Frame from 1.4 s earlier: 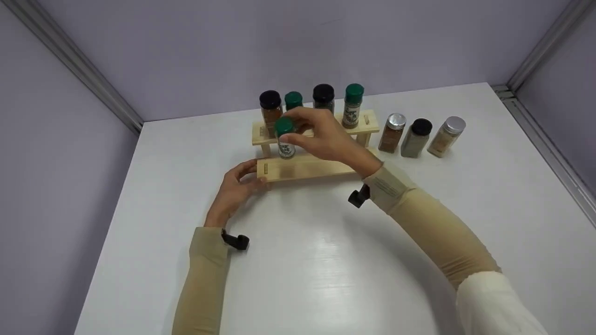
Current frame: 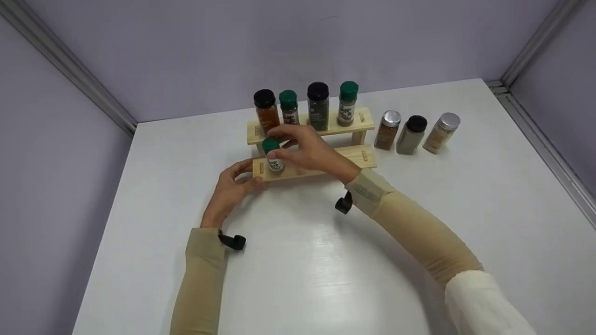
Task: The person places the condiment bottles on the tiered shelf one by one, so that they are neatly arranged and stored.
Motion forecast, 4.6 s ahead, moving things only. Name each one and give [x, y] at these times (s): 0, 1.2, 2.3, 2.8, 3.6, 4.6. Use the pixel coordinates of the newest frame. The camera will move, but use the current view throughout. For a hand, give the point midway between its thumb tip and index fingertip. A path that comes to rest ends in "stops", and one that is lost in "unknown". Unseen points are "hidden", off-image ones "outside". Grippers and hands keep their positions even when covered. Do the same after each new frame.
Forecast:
silver-capped jar of beige powder: [441, 133] [441, 133] [441, 133] [441, 134] [445, 131] [417, 129]
right hand: [270, 145] [384, 97] [443, 116] [439, 129] [442, 129] [415, 124]

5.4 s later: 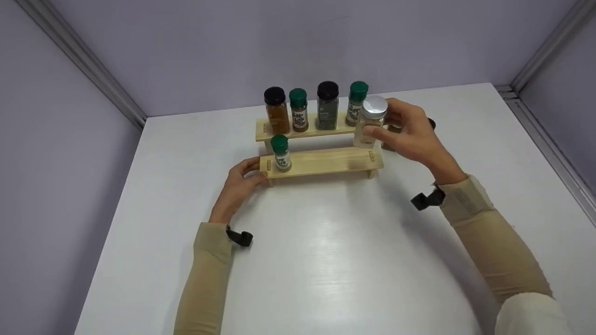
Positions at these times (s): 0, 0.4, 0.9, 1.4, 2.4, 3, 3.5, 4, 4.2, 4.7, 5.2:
silver-capped jar of beige powder: [370, 122] [342, 128] [316, 137] [307, 147] [303, 150] stops
black-capped jar of grey powder: [431, 125] [431, 125] [431, 125] [431, 125] [431, 125] [431, 125] [431, 125] [431, 125] [431, 125] [418, 137] [418, 136]
right hand: [365, 118] [338, 126] [311, 135] [305, 143] [301, 146] [336, 133] [395, 113] [422, 116] [423, 121] [418, 132] [418, 133]

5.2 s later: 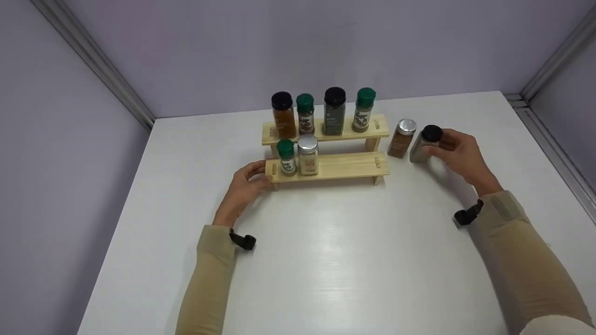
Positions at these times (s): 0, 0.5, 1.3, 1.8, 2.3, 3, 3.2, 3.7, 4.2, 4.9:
black-capped jar of grey powder: [426, 144] [440, 136] [419, 138] [382, 142] [359, 144] [342, 147] [338, 151] stops
right hand: [425, 140] [438, 132] [417, 133] [381, 138] [357, 141] [341, 143] [338, 146] [335, 148] [336, 147] [356, 137]

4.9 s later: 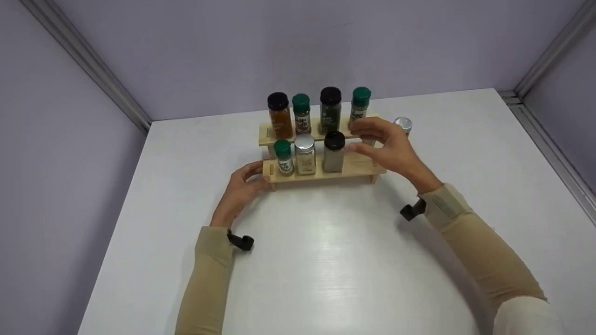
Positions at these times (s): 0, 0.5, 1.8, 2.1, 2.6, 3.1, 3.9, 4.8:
silver-capped jar of brown powder: [402, 127] [402, 127] [397, 137] [397, 136] [401, 129] [403, 130] [394, 138] [364, 151]
right hand: [352, 136] [392, 117] [396, 130] [397, 130] [401, 123] [404, 124] [394, 131] [364, 142]

